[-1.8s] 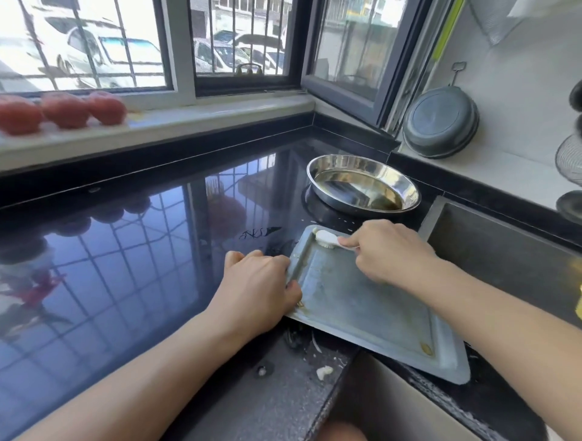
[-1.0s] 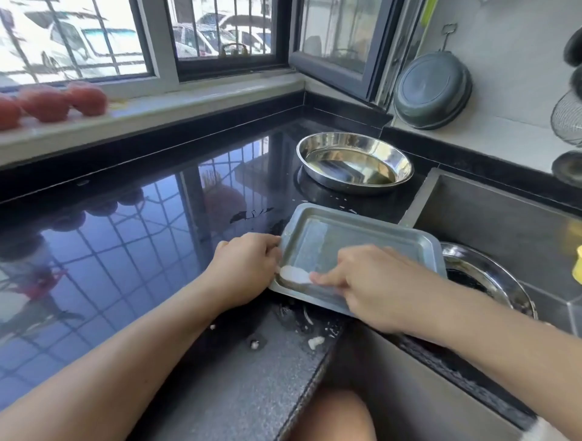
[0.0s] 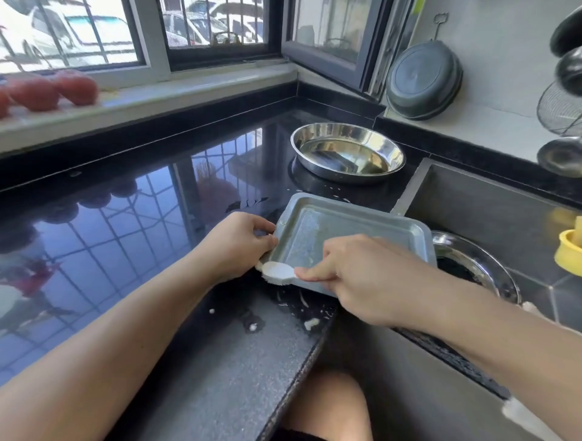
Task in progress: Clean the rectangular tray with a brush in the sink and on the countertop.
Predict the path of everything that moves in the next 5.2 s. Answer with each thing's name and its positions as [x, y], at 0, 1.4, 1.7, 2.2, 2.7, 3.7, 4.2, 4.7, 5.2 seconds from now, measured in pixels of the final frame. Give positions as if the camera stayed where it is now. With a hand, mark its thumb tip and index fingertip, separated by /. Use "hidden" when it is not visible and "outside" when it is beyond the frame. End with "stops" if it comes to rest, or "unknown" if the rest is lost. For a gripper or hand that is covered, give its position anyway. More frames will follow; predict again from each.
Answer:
gray rectangular tray: [350, 255] [358, 257] [360, 257] [362, 257] [361, 257] [358, 259] stops
small white scrub brush: [294, 274] [317, 203] [307, 212] [317, 197] [355, 197] [355, 211] [422, 238] [343, 217] [347, 209]
left hand: [275, 232]/[279, 226] [282, 235]/[262, 231] [282, 230]/[278, 223] [281, 231]/[284, 214] [277, 231]/[289, 205] [279, 234]/[286, 208] [274, 230]/[283, 207] [273, 230]/[281, 221] [273, 231]/[279, 221]
right hand: [309, 268]/[283, 262] [331, 205]/[306, 195] [325, 210]/[299, 204] [339, 200]/[312, 193] [375, 198]/[352, 195] [377, 211]/[349, 204] [440, 238]/[412, 238] [358, 219]/[337, 215] [366, 209]/[342, 204]

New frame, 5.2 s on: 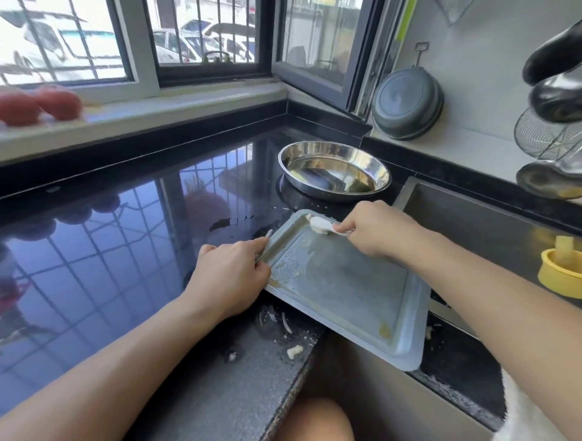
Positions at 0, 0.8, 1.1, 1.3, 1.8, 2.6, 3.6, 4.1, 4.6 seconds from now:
small white scrub brush: [333, 228] [298, 274] [317, 296] [297, 287] [308, 283] [371, 244] [346, 234] [300, 269] [336, 275]
left hand: [257, 251]/[264, 240] [257, 250]/[274, 249] [256, 250]/[271, 238] [257, 250]/[270, 238] [265, 249]/[271, 236] stops
right hand: [352, 229]/[329, 223] [319, 275]/[289, 267] [338, 294]/[304, 287] [324, 290]/[289, 281] [339, 282]/[303, 279] [392, 245]/[362, 241] [364, 226]/[350, 226] [328, 271]/[297, 266] [359, 275]/[326, 268]

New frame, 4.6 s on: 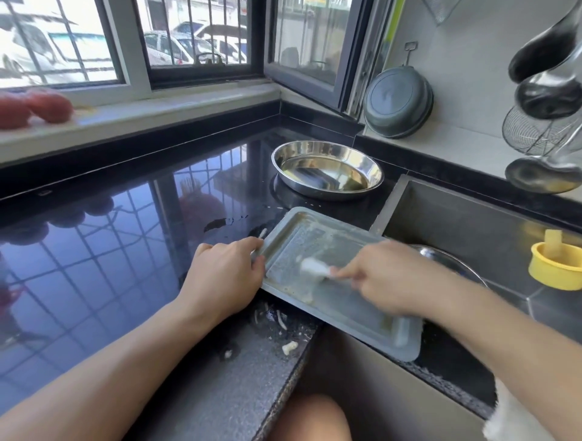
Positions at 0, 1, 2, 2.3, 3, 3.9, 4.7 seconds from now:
small white scrub brush: [329, 272] [330, 305] [364, 325] [311, 302] [401, 345] [354, 282] [421, 263]
left hand: [257, 248]/[261, 234] [258, 247]/[259, 234] [266, 251]/[261, 246] [267, 253]/[260, 246] [264, 252]/[265, 242] [264, 250]/[266, 235] [264, 250]/[266, 242]
right hand: [352, 272]/[320, 266] [348, 319]/[321, 308] [388, 330]/[360, 329] [334, 300]/[305, 296] [416, 346]/[386, 338] [373, 284]/[344, 280] [446, 264]/[409, 264]

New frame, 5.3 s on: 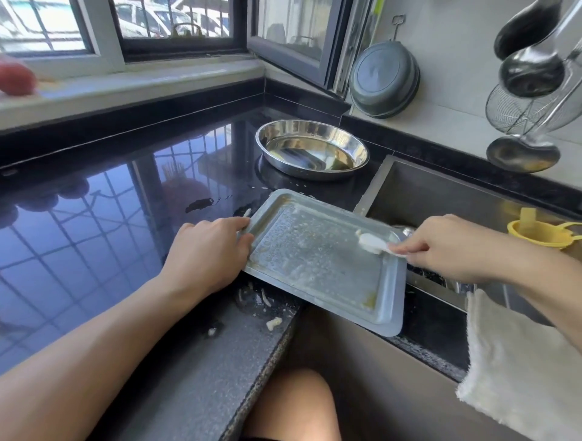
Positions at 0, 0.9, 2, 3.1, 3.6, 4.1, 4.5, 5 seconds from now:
small white scrub brush: [387, 247] [386, 243] [401, 310] [351, 296] [408, 316] [409, 314] [421, 324] [418, 293]
left hand: [249, 227]/[249, 213] [248, 228]/[247, 213] [246, 229]/[246, 214] [245, 228]/[247, 212] [243, 229]/[243, 218] [327, 254]/[323, 226] stops
right hand: [399, 251]/[378, 251] [393, 242]/[370, 239] [424, 311]/[389, 309] [370, 300]/[336, 288] [435, 332]/[393, 314] [433, 323]/[398, 309] [442, 334]/[407, 320] [438, 299]/[405, 286]

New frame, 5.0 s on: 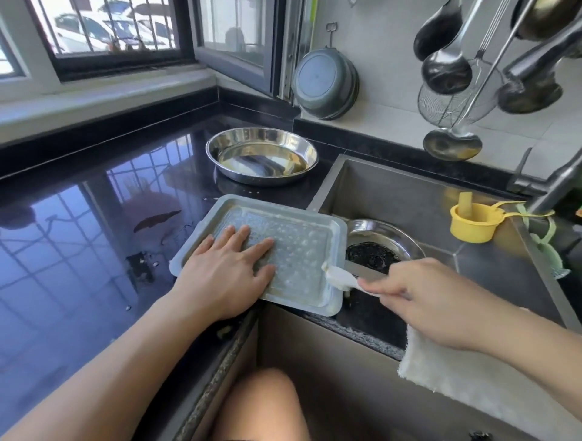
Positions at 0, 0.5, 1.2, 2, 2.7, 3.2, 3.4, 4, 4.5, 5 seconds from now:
gray rectangular tray: [264, 251] [263, 251] [266, 253] [264, 253] [266, 252] [264, 246] [265, 247] [275, 249] [262, 243] [266, 250]
small white scrub brush: [356, 284] [357, 245] [295, 208] [244, 200] [337, 247] [335, 239] [340, 289] [271, 280] [222, 258] [255, 201]
left hand: [273, 259]/[274, 229] [273, 258]/[273, 228] [272, 257]/[273, 227] [274, 257]/[273, 227] [277, 256]/[276, 227] [268, 253]/[273, 225] [267, 252]/[273, 226] [207, 220]/[220, 209] [163, 228]/[186, 228] [180, 227]/[189, 215]
right hand: [374, 287]/[345, 279] [380, 248]/[349, 242] [314, 211]/[295, 204] [257, 195]/[249, 193] [356, 250]/[342, 251] [352, 236]/[336, 246] [359, 286]/[335, 289] [304, 268]/[260, 270] [252, 248]/[216, 250] [265, 203]/[255, 200]

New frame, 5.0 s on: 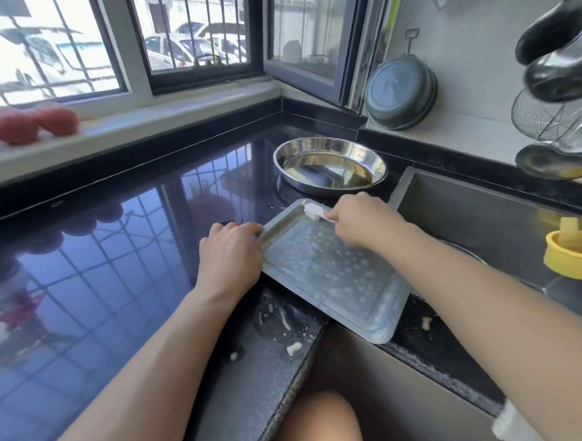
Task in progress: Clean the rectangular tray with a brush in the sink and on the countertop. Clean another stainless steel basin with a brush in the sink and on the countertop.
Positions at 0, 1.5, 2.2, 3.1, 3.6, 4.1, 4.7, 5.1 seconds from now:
gray rectangular tray: [332, 266] [335, 262] [334, 259] [397, 217] [454, 245] [446, 277] stops
small white scrub brush: [324, 214] [438, 266] [358, 222] [558, 240] outside [551, 258] [466, 207] [438, 226]
left hand: [250, 235]/[258, 223] [252, 247]/[262, 227] [254, 243]/[264, 219] [360, 139]/[350, 148] [445, 206]/[436, 195] [411, 266]/[403, 272] [366, 211]/[378, 217] [311, 183]/[313, 184]
right hand: [335, 217]/[323, 212] [459, 271]/[425, 261] [375, 225]/[354, 216] [562, 260]/[561, 233] outside [560, 272]/[546, 254] [482, 224]/[463, 202] [454, 245]/[438, 224]

